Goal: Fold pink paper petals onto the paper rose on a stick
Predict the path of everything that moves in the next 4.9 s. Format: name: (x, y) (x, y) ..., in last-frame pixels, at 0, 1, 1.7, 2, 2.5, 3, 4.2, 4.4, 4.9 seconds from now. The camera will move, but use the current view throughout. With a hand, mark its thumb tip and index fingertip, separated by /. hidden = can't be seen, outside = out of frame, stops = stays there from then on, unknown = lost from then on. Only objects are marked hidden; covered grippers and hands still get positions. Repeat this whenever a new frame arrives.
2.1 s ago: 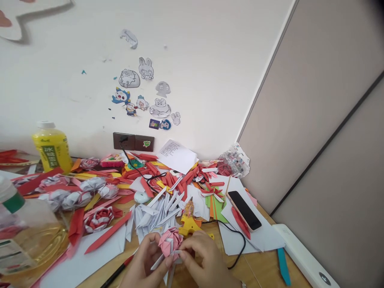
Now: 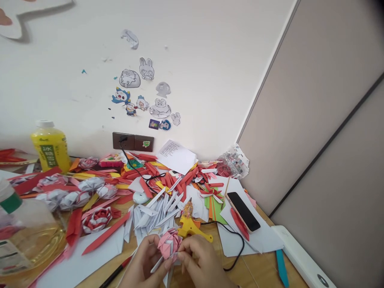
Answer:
right hand: (178, 252)/(180, 262) (179, 252)/(177, 255) (185, 246)/(180, 248) (185, 244)/(183, 248) (182, 249)/(184, 258) (182, 250)/(184, 258) (184, 251)/(184, 262) (183, 254)/(182, 261) (182, 256)/(179, 257)

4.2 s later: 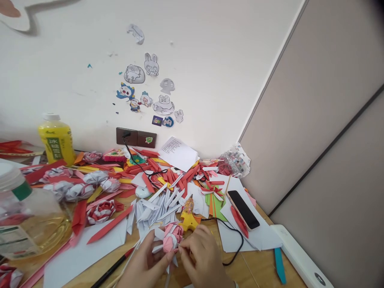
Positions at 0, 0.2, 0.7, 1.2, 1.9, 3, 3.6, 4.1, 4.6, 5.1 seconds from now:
left hand: (178, 248)/(172, 239) (178, 248)/(173, 241) (177, 247)/(172, 240) (177, 248)/(171, 242) (174, 245)/(174, 246) (176, 244)/(173, 251) (173, 242)/(170, 249) (174, 243)/(171, 250) (173, 244)/(172, 255) (174, 243)/(170, 258)
right hand: (185, 244)/(185, 254) (184, 246)/(183, 253) (182, 248)/(180, 249) (181, 245)/(181, 250) (188, 238)/(184, 240) (184, 243)/(185, 253) (183, 247)/(180, 252) (182, 246)/(181, 253) stops

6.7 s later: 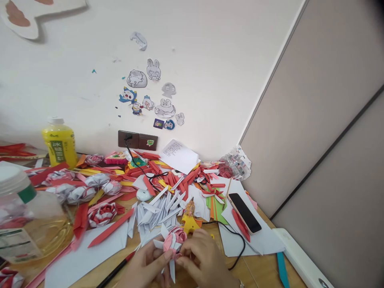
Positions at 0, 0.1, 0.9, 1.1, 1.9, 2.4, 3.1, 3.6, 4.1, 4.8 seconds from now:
pink and white paper rose on a stick: (175, 242) (174, 241) (174, 244) (174, 247) (175, 254) stops
left hand: (177, 248)/(172, 257) (176, 247)/(173, 257) (171, 256)/(175, 228) (165, 265)/(170, 232) (172, 268)/(175, 236) (174, 267)/(178, 241) (172, 263)/(180, 242) (172, 262)/(180, 241) (172, 264)/(180, 242) (172, 267)/(179, 242)
right hand: (179, 258)/(183, 261) (181, 256)/(182, 260) (190, 241)/(187, 245) (189, 242)/(187, 246) (188, 240)/(185, 248) (187, 239)/(187, 245) (190, 238)/(190, 248) (192, 239)/(189, 248) (191, 240)/(188, 249) (192, 240)/(184, 242)

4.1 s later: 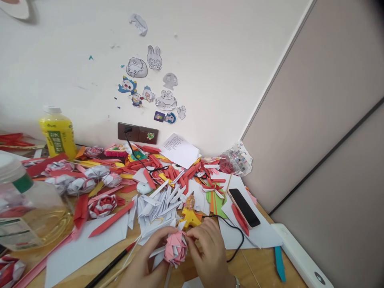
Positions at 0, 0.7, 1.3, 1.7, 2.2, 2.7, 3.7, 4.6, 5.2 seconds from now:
pink and white paper rose on a stick: (176, 248) (176, 248) (176, 249) (176, 250) (176, 249) (171, 236) stops
left hand: (171, 255)/(180, 235) (172, 259)/(178, 234) (173, 259)/(179, 233) (170, 261)/(178, 233) (173, 264)/(180, 236) (169, 249)/(172, 220) (177, 251)/(179, 228) (175, 239)/(175, 252) (175, 241)/(176, 253)
right hand: (191, 233)/(188, 242) (192, 234)/(183, 235) (190, 232)/(187, 239) (190, 233)/(186, 238) (192, 233)/(183, 237) (192, 232)/(184, 231) (188, 238)/(183, 242) (187, 239)/(183, 245) (181, 242)/(184, 246)

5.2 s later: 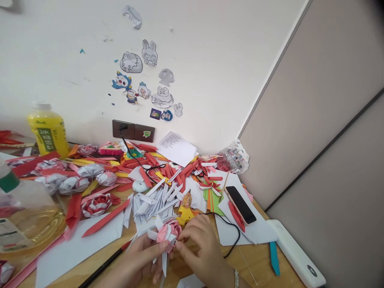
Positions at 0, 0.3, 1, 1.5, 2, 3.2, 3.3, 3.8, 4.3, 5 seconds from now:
pink and white paper rose on a stick: (169, 234) (168, 236) (169, 235) (169, 236) (170, 237) (173, 252) stops
left hand: (171, 239)/(172, 250) (172, 239)/(172, 252) (172, 240)/(171, 253) (172, 240)/(172, 251) (171, 249)/(174, 227) (171, 272)/(178, 231) stops
right hand: (177, 239)/(180, 243) (181, 238)/(180, 245) (179, 240)/(178, 248) (177, 243)/(178, 248) (184, 234)/(178, 234) (182, 232)/(184, 240) (179, 234)/(183, 241) (184, 231)/(187, 236) (184, 232)/(184, 240) (185, 233)/(180, 242)

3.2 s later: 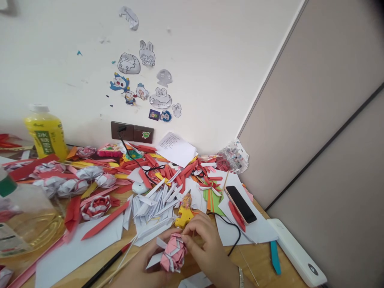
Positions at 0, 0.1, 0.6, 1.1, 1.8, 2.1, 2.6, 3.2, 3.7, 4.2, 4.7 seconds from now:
left hand: (171, 273)/(178, 232) (170, 275)/(178, 233) (170, 275)/(180, 232) (167, 274)/(178, 232) (168, 274)/(179, 233) (168, 276)/(179, 235) (168, 276)/(176, 240) (165, 280)/(179, 251) (167, 280)/(178, 248) (166, 273)/(169, 233) (167, 276)/(174, 238)
right hand: (182, 233)/(184, 241) (179, 235)/(183, 242) (184, 232)/(187, 236) (184, 233)/(184, 240) (185, 234)/(180, 243) (184, 238)/(179, 245) (183, 237)/(180, 243) (178, 241)/(181, 243) (180, 239)/(182, 240) (185, 232)/(180, 236) (186, 233)/(180, 237)

